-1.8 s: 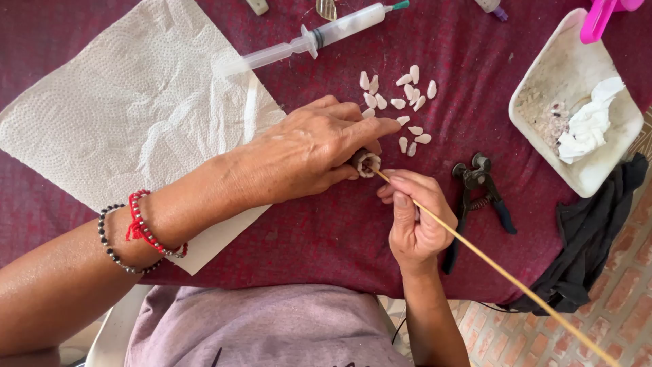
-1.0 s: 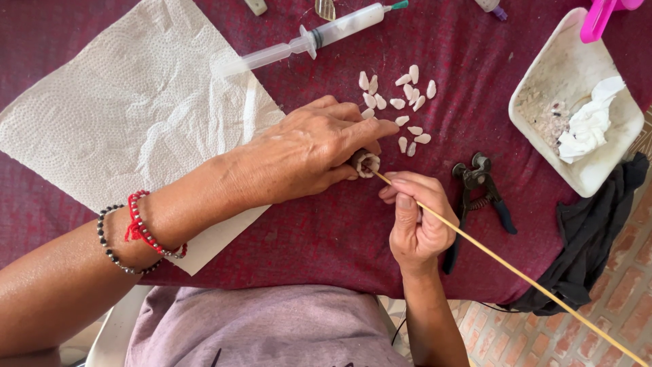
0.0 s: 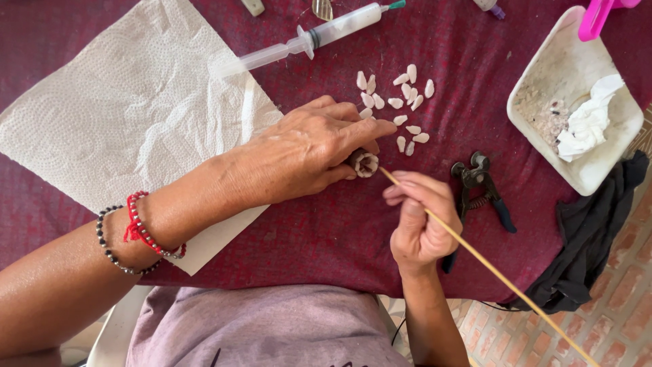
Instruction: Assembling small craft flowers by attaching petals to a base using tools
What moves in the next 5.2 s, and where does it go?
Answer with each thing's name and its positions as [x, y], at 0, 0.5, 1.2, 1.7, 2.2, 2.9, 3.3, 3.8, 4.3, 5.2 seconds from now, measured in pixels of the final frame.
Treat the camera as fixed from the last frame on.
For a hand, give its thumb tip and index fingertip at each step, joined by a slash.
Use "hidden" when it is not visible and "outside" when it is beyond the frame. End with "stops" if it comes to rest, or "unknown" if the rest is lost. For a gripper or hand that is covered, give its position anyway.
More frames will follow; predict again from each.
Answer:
long wooden skewer: [491, 268] [526, 277] [421, 267] [385, 250] [383, 247] [383, 247] [410, 245] [403, 243] [392, 248] [397, 246]
right hand: [416, 202]/[403, 186] [409, 198]/[401, 187] [410, 207]/[401, 199] [361, 215]/[373, 211] [355, 208]/[373, 209] [352, 206]/[371, 208] [379, 212]/[397, 204] [365, 210]/[381, 200] [359, 213]/[372, 206] [364, 211]/[376, 205]

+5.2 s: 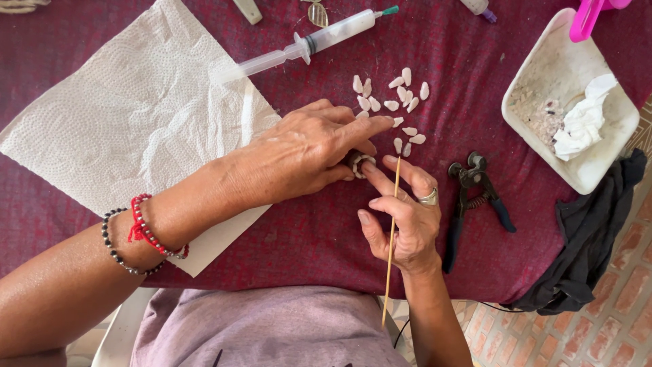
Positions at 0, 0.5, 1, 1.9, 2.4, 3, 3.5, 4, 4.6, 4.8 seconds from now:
long wooden skewer: [391, 242] [425, 244] [493, 140] [432, 134] stops
black tile nippers with blue handles: [475, 198] [475, 198] [475, 198] [475, 198] [493, 192] [418, 223] [410, 223] [408, 226] [440, 225] [460, 203]
small dark purple mosaic tile: hidden hidden hidden hidden hidden [421, 164] [411, 171] [408, 176] hidden hidden
left hand: [358, 168]/[387, 119] [353, 174]/[391, 121] [362, 189]/[392, 117] outside [362, 46]/[374, 1] [415, 176]/[420, 160] [411, 181]/[411, 168] [404, 184]/[415, 167] [421, 175]/[426, 165] [435, 149]/[436, 150]
right hand: [362, 211]/[374, 205] [436, 199]/[448, 171] [420, 176]/[427, 178] [430, 242]/[506, 194] [459, 223]/[457, 205] [399, 269]/[389, 246] [393, 271]/[382, 248] [393, 276]/[380, 254] [419, 258]/[424, 235] [435, 239]/[492, 193]

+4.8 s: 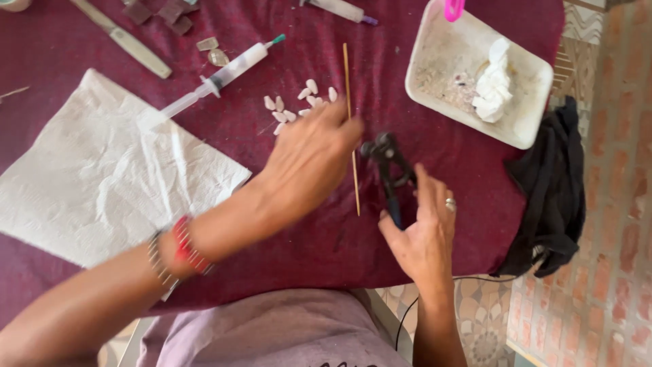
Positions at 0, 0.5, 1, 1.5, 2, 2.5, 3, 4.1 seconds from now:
black tile nippers with blue handles: [395, 181] [353, 205] stops
small dark purple mosaic tile: hidden hidden [338, 152] [298, 159] [305, 162] [298, 157] [293, 165] hidden
left hand: [348, 139]/[350, 139] [360, 106]/[359, 107] [335, 157]/[347, 146] [298, 159]/[303, 162] [296, 154]/[303, 164] [246, 143]/[270, 113] [288, 176]/[294, 125] [286, 175]/[293, 123]
right hand: [384, 219]/[418, 165] [397, 153]/[400, 139] [338, 152]/[339, 145] [295, 168]/[324, 144] [301, 159]/[312, 158] [306, 152]/[310, 150] [298, 161]/[301, 156] [320, 169]/[294, 167]

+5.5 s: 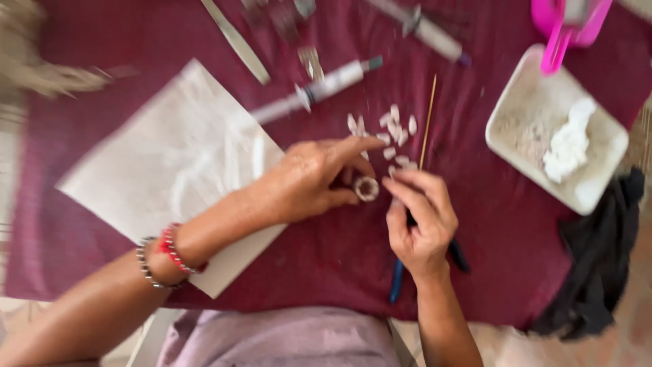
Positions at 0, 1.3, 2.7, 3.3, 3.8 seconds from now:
small dark flower base with pale pink petals: [367, 189] outside stops
syringe of white glue: [307, 97] [307, 97] [301, 99] [476, 92] [445, 105]
needle with green hub: [375, 63] [375, 63] [380, 65] [375, 118] [357, 117]
red bottle cap: hidden outside [367, 192] stops
left hand: [355, 202]/[382, 142] [314, 89]/[324, 71] [361, 218]/[362, 201] [359, 90]/[378, 55] [348, 119]/[346, 122]
right hand: [400, 191]/[385, 179] [410, 222]/[427, 194] [335, 98]/[302, 81] [442, 103]/[490, 68] [430, 110]/[463, 91]

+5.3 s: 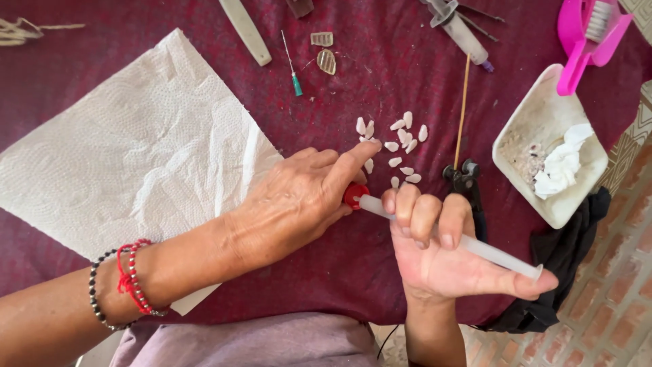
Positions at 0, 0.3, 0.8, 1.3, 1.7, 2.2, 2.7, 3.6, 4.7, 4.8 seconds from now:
syringe of white glue: [433, 226] [424, 227] [415, 225] [416, 228] [415, 228] [416, 229] [417, 233] [414, 232] stops
left hand: [349, 212]/[373, 144] [349, 193]/[373, 142] [347, 190]/[376, 147] [351, 193]/[376, 150] [346, 188]/[376, 150] [353, 194]/[377, 150] [350, 192]/[377, 151] stops
right hand: [550, 287]/[451, 245] [523, 282]/[441, 239] [514, 274]/[443, 232] [509, 269]/[444, 233] [509, 266]/[443, 233] [509, 264]/[441, 233] [509, 266]/[442, 235] [497, 264]/[438, 231] [496, 273]/[441, 231] [498, 276]/[440, 232]

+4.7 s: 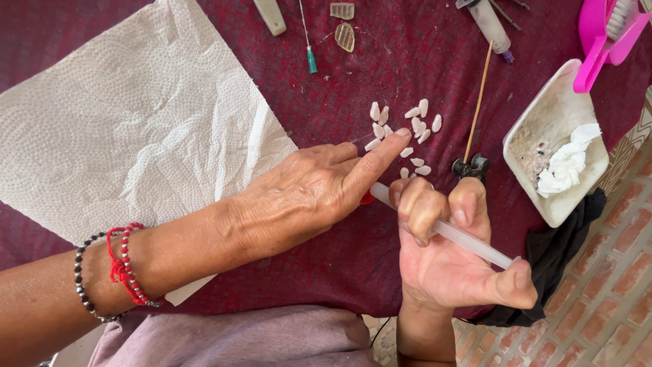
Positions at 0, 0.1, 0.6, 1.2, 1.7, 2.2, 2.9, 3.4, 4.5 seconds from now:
syringe of white glue: [433, 223] [433, 223] [433, 222] [433, 222] [433, 221] [435, 221] [438, 221] [503, 224] [464, 144]
red bottle cap: [367, 197] [367, 197] [367, 198] [366, 198] [365, 198] [366, 196] [367, 195] [369, 189] [369, 149]
left hand: [353, 177]/[397, 137] [355, 178]/[398, 138] [354, 176]/[397, 138] [353, 177]/[398, 138] [354, 178]/[399, 138] [353, 176]/[399, 137] [350, 175]/[398, 137] [361, 173]/[397, 131] [316, 173]/[320, 149]
right hand: [530, 272]/[462, 225] [532, 276]/[461, 226] [533, 272]/[461, 226] [533, 270]/[460, 223] [536, 266]/[462, 224] [538, 267]/[464, 222] [542, 275]/[467, 225] [561, 248]/[523, 239] [490, 175]/[493, 154]

